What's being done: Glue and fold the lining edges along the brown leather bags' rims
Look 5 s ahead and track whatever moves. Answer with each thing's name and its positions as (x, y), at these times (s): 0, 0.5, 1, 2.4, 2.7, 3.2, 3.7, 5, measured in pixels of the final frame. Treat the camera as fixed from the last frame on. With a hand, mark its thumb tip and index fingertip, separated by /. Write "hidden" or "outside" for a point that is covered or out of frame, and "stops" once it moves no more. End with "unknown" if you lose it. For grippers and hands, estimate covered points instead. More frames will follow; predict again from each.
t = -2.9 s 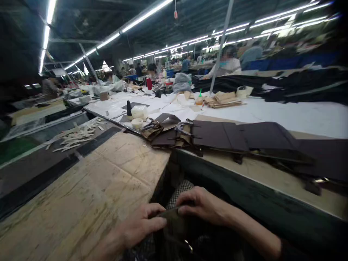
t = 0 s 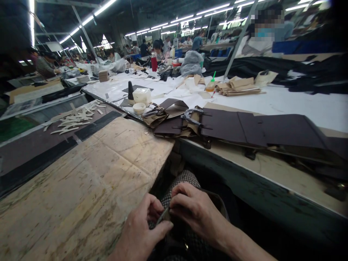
brown leather bag with olive lining: (188, 233) (189, 234) (191, 236) (196, 235) (198, 235) (201, 234) (198, 230) (198, 234)
left hand: (167, 221)/(161, 214) (172, 226)/(163, 217) (169, 223)/(164, 223) (167, 221)/(169, 221) (170, 218)/(174, 220) (174, 216)/(181, 217) (171, 216)/(175, 215) (172, 209)/(169, 221)
right hand: (174, 208)/(173, 210) (176, 214)/(174, 216) (176, 214)/(176, 219) (183, 213)/(184, 216) (184, 211)/(185, 214) (186, 211)/(185, 212) (182, 204)/(183, 203) (181, 209)/(185, 211)

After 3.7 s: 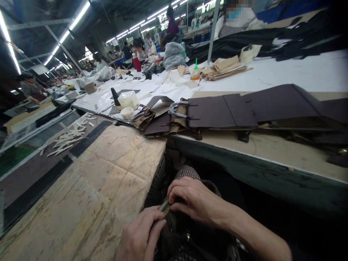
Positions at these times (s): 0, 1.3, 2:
left hand: (160, 222)/(166, 220) (162, 214)/(159, 228) (165, 217)/(155, 210)
right hand: (172, 207)/(173, 206) (172, 212)/(176, 214) (173, 217)/(169, 212)

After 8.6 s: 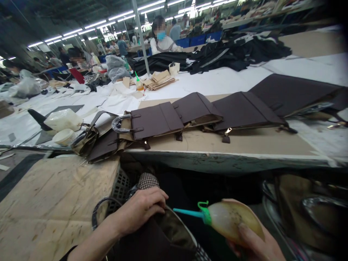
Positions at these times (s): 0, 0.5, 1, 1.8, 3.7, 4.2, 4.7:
brown leather bag with olive lining: (155, 236) (155, 234) (153, 234) (155, 233) (149, 232) (143, 240) (138, 256)
glue squeeze bottle with teal nozzle: (229, 220) (216, 214) (208, 211) (210, 219) hidden hidden (308, 142)
left hand: (165, 210)/(167, 212) (164, 211)/(163, 213) (162, 212)/(161, 211) (165, 214)/(165, 201) (160, 217)/(158, 199) (152, 209)/(156, 209) (154, 218)/(155, 221)
right hand: (234, 220)/(226, 204) (217, 216)/(216, 195) (208, 213)/(208, 193) (210, 220)/(210, 203) unknown

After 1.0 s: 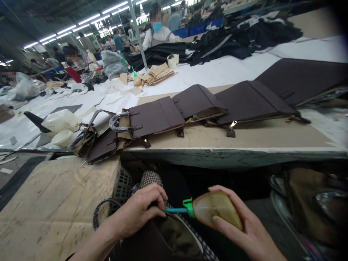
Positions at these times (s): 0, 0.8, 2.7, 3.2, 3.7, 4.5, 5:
brown leather bag with olive lining: (155, 238) (158, 237) (151, 235) (144, 246) outside outside outside
glue squeeze bottle with teal nozzle: (213, 211) (215, 219) hidden hidden (328, 133) stops
left hand: (165, 214)/(163, 213) (168, 216)/(167, 202) (162, 220)/(160, 200) (153, 212)/(158, 211) (155, 222)/(158, 224) (134, 239)/(147, 232) (148, 213)/(153, 213)
right hand: (214, 214)/(213, 192) (216, 221)/(215, 201) unknown

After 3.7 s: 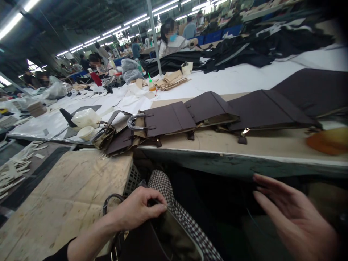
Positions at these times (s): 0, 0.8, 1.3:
brown leather bag with olive lining: (152, 238) (132, 256) (145, 243)
left hand: (166, 208)/(167, 211) (149, 216)/(159, 214) (158, 202)/(163, 203)
right hand: (255, 193)/(262, 179) (163, 240)/(162, 254) (169, 226)/(166, 230)

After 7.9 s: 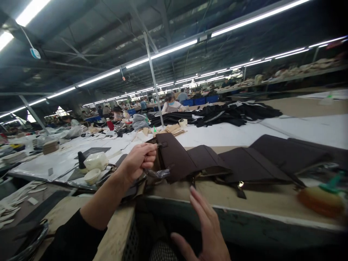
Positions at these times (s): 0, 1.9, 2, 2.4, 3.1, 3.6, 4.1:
brown leather bag with olive lining: (173, 157) outside outside outside outside outside outside
left hand: (159, 146)/(152, 151) outside outside outside outside outside outside

